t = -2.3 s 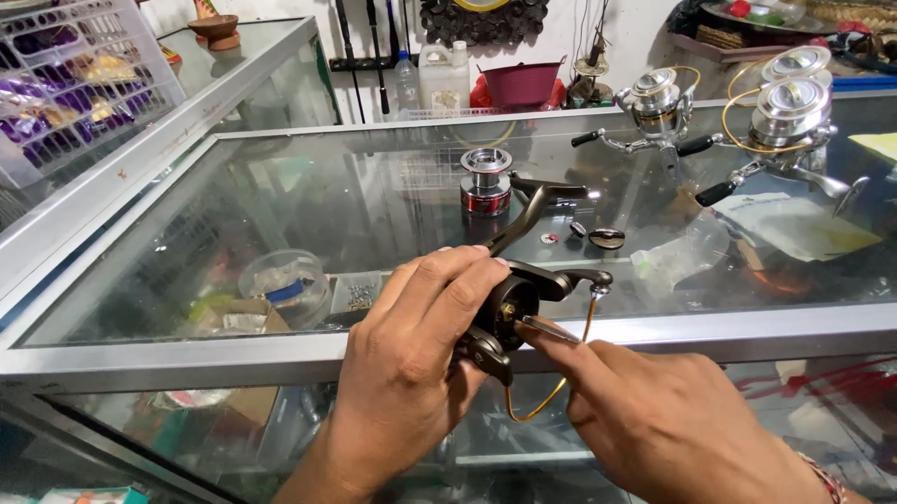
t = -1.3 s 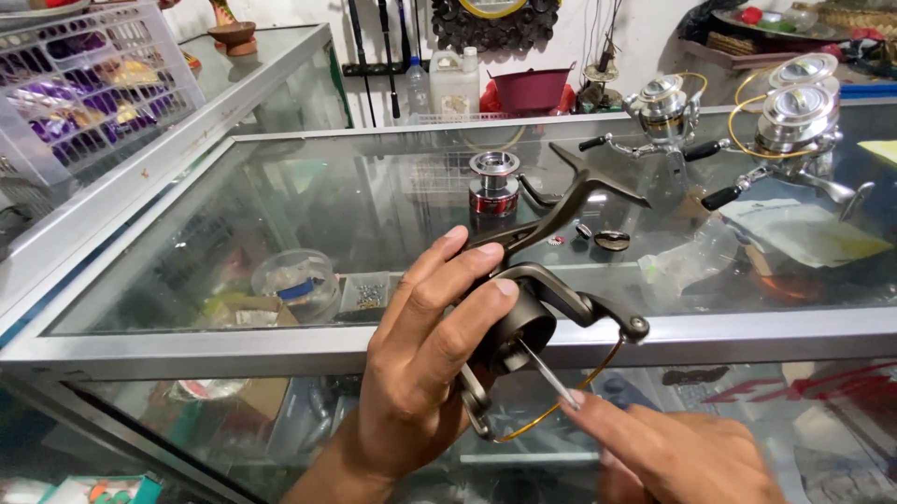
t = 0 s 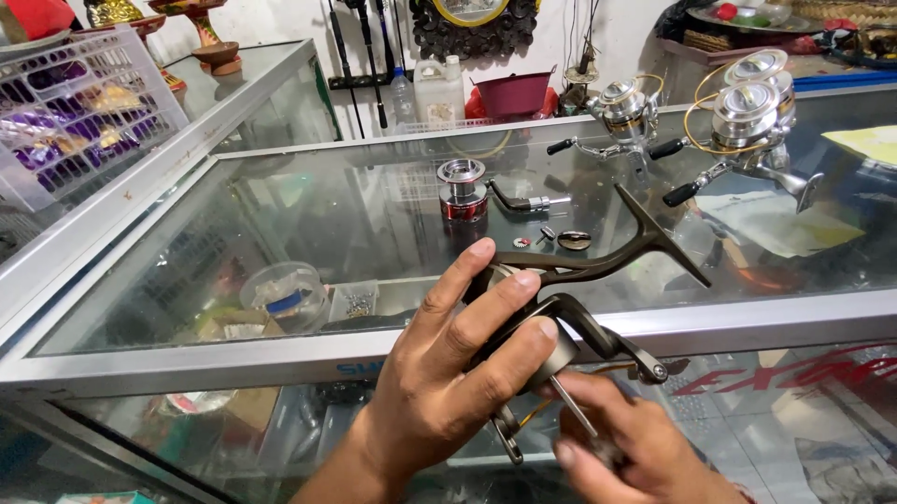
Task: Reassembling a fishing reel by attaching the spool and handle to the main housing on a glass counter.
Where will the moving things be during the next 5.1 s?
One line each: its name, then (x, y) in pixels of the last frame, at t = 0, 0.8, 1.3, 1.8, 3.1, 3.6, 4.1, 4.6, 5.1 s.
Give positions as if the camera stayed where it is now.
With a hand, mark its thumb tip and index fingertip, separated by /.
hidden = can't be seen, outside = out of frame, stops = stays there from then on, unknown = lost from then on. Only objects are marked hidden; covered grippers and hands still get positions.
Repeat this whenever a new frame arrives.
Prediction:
dark spinning reel body with gold bail: (533, 336) (533, 338) (534, 336) (528, 336) (440, 258) (494, 198) (541, 167) stops
small metal screwdriver: (603, 448) (622, 446) (601, 448) (615, 463) hidden hidden hidden hidden hidden
left hand: (529, 348)/(544, 331) (533, 346)/(540, 327) (534, 343)/(539, 324) (527, 343)/(533, 323) (444, 297)/(447, 236) (490, 238)/(517, 166) (521, 202)/(507, 119) (496, 248)/(529, 222) (481, 260)/(517, 241)
right hand: (566, 442)/(552, 381) (572, 441)/(560, 382) (561, 446)/(550, 379) (575, 473)/(542, 438) (591, 250)/(561, 209) (608, 209)/(588, 200) (603, 172)/(640, 220) (603, 175)/(617, 220) (604, 169)/(612, 212)

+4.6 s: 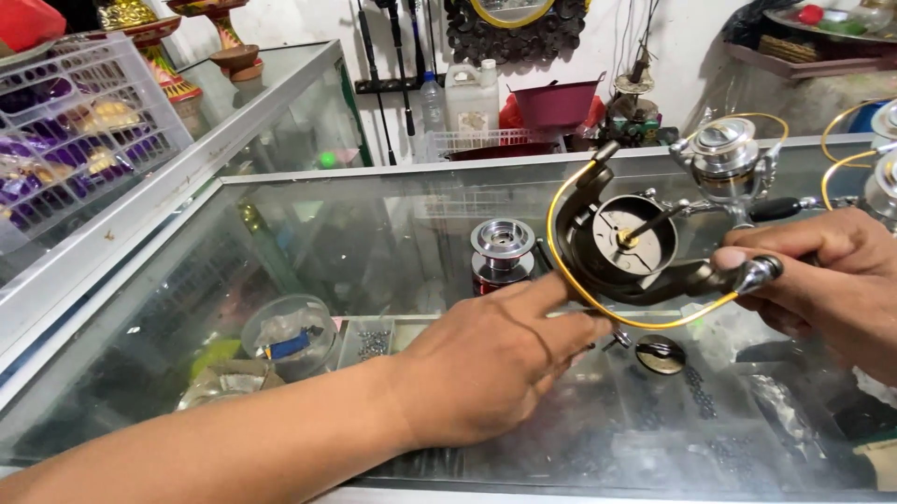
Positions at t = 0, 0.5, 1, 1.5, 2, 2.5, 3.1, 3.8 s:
dark spinning reel body with gold bail: (631, 238) (630, 236) (626, 242) (620, 245) (626, 243) (614, 290) (591, 344) (592, 347)
small silver toothed washer: hidden hidden hidden hidden hidden (740, 391) (756, 396) (793, 405)
left hand: (560, 356)/(609, 325) (535, 361)/(586, 338) (573, 357)/(555, 364) (564, 352)/(540, 363) (534, 390)/(526, 399) (622, 329)/(690, 326) (652, 332)/(729, 337) (658, 329)/(706, 361)
right hand: (714, 257)/(729, 319) (723, 254)/(728, 314) (726, 258)/(762, 329) (725, 257)/(743, 330) (733, 252)/(755, 332) (727, 281)/(802, 355) (692, 319)/(805, 371) (692, 329)/(806, 381)

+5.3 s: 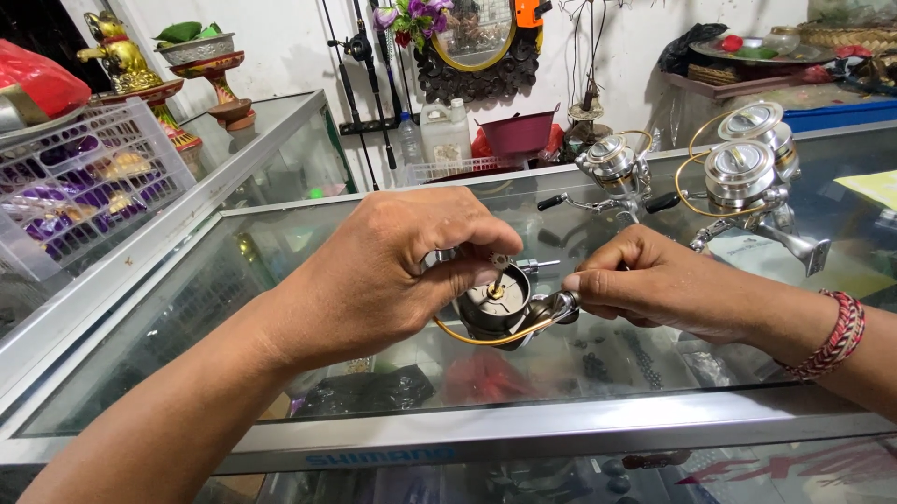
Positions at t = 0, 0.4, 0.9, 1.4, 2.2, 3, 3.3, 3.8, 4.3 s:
dark spinning reel body with gold bail: (496, 298) (494, 297) (496, 291) (499, 290) (498, 292) (508, 299) (514, 308) (501, 294) (495, 289)
small silver toothed washer: (500, 260) (509, 259) (499, 225) (510, 229) hidden hidden hidden hidden hidden
left hand: (501, 268)/(516, 255) (512, 254)/(514, 258) (491, 231)/(509, 220) (491, 238)/(517, 228) (488, 217)/(465, 256) (500, 221)/(486, 259) (508, 227)/(488, 259) (498, 221)/(487, 248) (504, 210)/(486, 236)

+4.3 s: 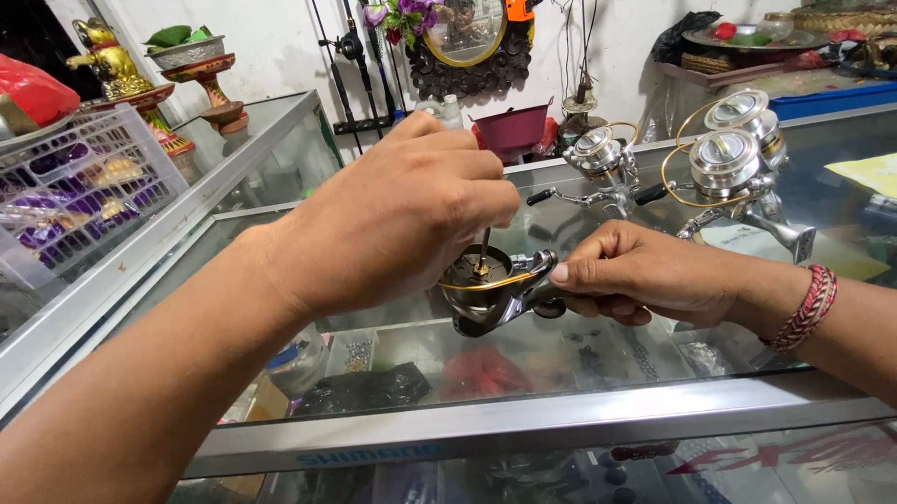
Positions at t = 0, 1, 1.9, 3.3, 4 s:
dark spinning reel body with gold bail: (482, 286) (483, 274) (484, 265) (488, 260) (478, 281)
small silver toothed washer: hidden hidden hidden (510, 185) (527, 212)
left hand: (484, 207)/(466, 234) (472, 198)/(469, 231) (480, 199)/(481, 205) (503, 188)/(520, 180) (522, 217)/(539, 200)
right hand: (549, 274)/(605, 309) (550, 281)/(553, 279) (549, 274)/(554, 280) (542, 280)/(543, 272) (547, 235)/(546, 229)

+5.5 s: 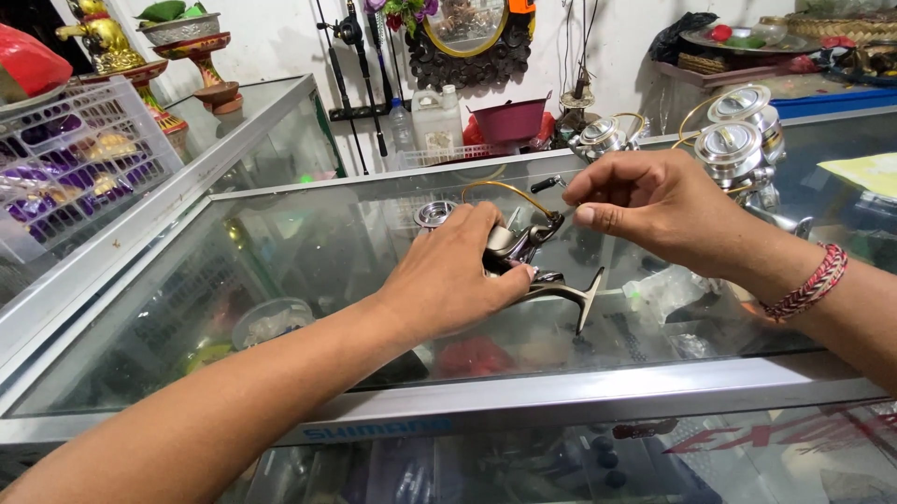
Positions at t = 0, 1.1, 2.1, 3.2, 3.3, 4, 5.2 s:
dark spinning reel body with gold bail: (507, 255) (477, 259) (461, 254) (464, 264) (466, 263) (472, 266) (469, 258)
small silver toothed washer: hidden hidden (510, 217) (516, 237) (515, 236) hidden hidden
left hand: (527, 272)/(500, 241) (486, 285)/(499, 240) (468, 284)/(481, 235) (485, 288)/(479, 252) (485, 286)/(478, 251) (489, 289)/(483, 252) (492, 283)/(483, 248)
right hand: (576, 219)/(566, 203) (533, 232)/(525, 215) (515, 235)/(504, 214) (520, 248)/(516, 232) (520, 249)/(515, 230) (520, 234)/(523, 243) (527, 239)/(516, 226)

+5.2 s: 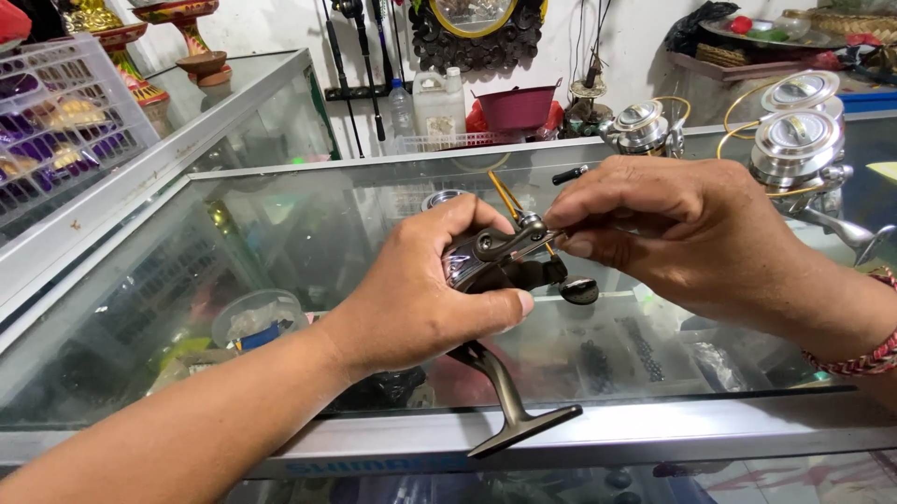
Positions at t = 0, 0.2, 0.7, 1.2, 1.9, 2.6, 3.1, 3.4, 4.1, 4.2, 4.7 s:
dark spinning reel body with gold bail: (491, 265) (490, 270) (458, 238) (447, 256) (448, 261) (447, 262) (455, 271) (460, 278) stops
small dark red washer: (505, 313) (505, 313) (505, 313) (512, 315) hidden hidden (536, 245) (526, 253) (519, 259) (517, 260) hidden
left hand: (519, 297)/(508, 252) (525, 308)/(513, 256) (490, 276)/(481, 228) (470, 285)/(462, 245) (475, 295)/(467, 247) (474, 298)/(466, 251) (477, 310)/(471, 263) (482, 317)/(477, 268) (482, 320)/(477, 273) (482, 320)/(478, 274) (486, 322)/(483, 281)
right hand: (566, 245)/(553, 227) (559, 261)/(554, 243) (557, 252)/(549, 218) (525, 324)/(506, 319) (537, 329)/(533, 335) (537, 316)/(542, 321) (548, 250)/(535, 244) (535, 252)/(525, 260) (529, 257)/(518, 261) stops

